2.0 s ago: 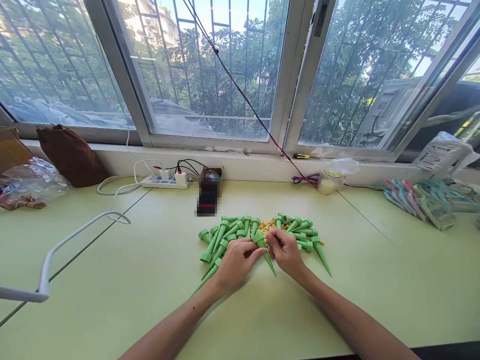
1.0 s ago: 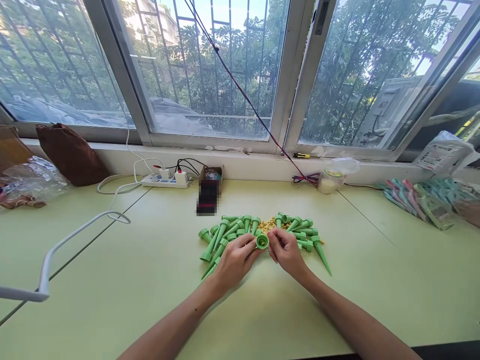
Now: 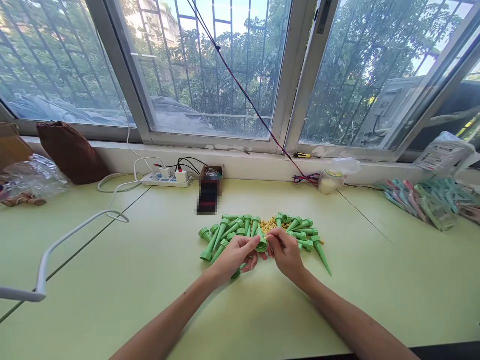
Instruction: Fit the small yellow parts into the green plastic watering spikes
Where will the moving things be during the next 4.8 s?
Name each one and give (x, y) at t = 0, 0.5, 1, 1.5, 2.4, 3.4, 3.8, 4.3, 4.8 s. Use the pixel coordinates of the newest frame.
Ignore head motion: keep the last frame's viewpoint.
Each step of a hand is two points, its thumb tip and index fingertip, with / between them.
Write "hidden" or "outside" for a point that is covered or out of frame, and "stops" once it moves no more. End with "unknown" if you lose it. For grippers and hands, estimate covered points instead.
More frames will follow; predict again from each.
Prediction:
green plastic watering spike: (260, 243) (259, 238) (260, 239) (259, 231) (259, 233) (258, 233) (268, 265) (263, 276) (261, 272)
small yellow valve: hidden hidden hidden hidden (260, 242) (264, 243) (274, 274) (270, 277) (268, 272)
left hand: (261, 236)/(264, 260) (265, 250)/(252, 259) (255, 243)/(264, 233) (254, 235)/(256, 245) (256, 237)/(255, 249) (259, 236)/(255, 243) (268, 265)/(273, 252) (262, 261)/(262, 274) (268, 258)/(264, 267)
right hand: (269, 235)/(268, 244) (267, 235)/(268, 245) (264, 233)/(267, 246) (260, 240)/(263, 246) (257, 247)/(264, 252) (271, 241)/(266, 243) (279, 222)/(276, 230) (277, 222)/(275, 226) (274, 229)/(271, 225)

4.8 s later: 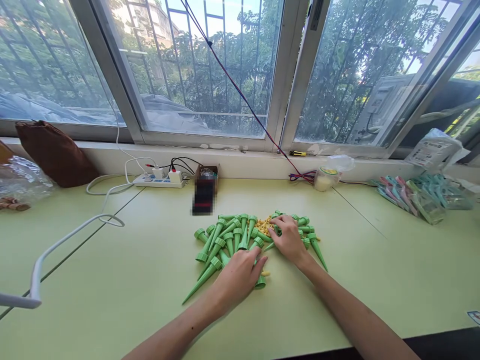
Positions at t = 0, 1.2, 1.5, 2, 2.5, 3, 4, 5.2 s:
small yellow valve: hidden hidden hidden (259, 227) hidden hidden hidden (253, 240)
left hand: (265, 257)/(261, 266) (265, 255)/(259, 267) (264, 254)/(258, 266) (256, 237)/(255, 241) (252, 235)/(252, 242) (247, 261)/(246, 267) (247, 260)/(247, 266) (251, 241)/(253, 240)
right hand: (271, 228)/(267, 224) (272, 231)/(269, 230) (272, 228)/(270, 229) (264, 233)/(259, 233) (259, 237)/(256, 241) (260, 236)/(257, 241) (259, 237)/(257, 243) (257, 238)/(253, 239)

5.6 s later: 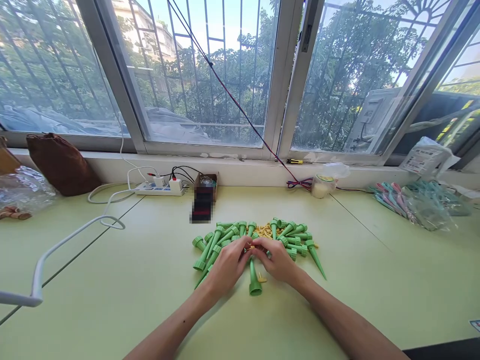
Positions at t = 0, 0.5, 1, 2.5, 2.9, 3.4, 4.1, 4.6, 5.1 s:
green plastic watering spike: (253, 278) (253, 278) (257, 279) (240, 235) (238, 235) (239, 237) (242, 238) stops
small yellow valve: (262, 279) (262, 279) hidden (250, 237) (247, 241) (250, 242) (252, 245) stops
left hand: (252, 249)/(254, 250) (252, 250)/(252, 243) (267, 280)/(259, 280) (248, 242)/(248, 231) (245, 244)/(249, 235) (246, 246)/(250, 236) (247, 249)/(253, 239) stops
right hand: (252, 250)/(248, 250) (257, 244)/(255, 248) (262, 237)/(259, 240) (265, 233)/(262, 233) (261, 239)/(258, 238) (259, 241)/(256, 241) (255, 247)/(252, 245) stops

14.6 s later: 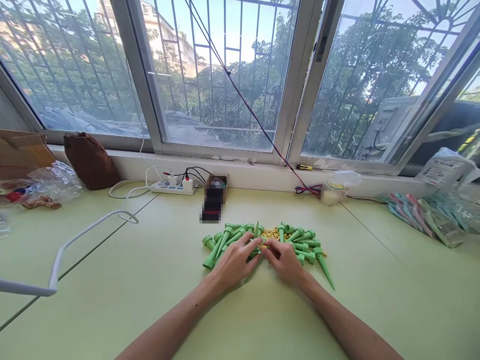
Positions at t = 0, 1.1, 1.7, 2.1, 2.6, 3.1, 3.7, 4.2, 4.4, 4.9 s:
right hand: (262, 248)/(262, 252) (262, 248)/(262, 255) (263, 248)/(268, 259) (263, 246)/(271, 258) (262, 247)/(268, 257) (262, 250)/(266, 256) (262, 250)/(268, 258) stops

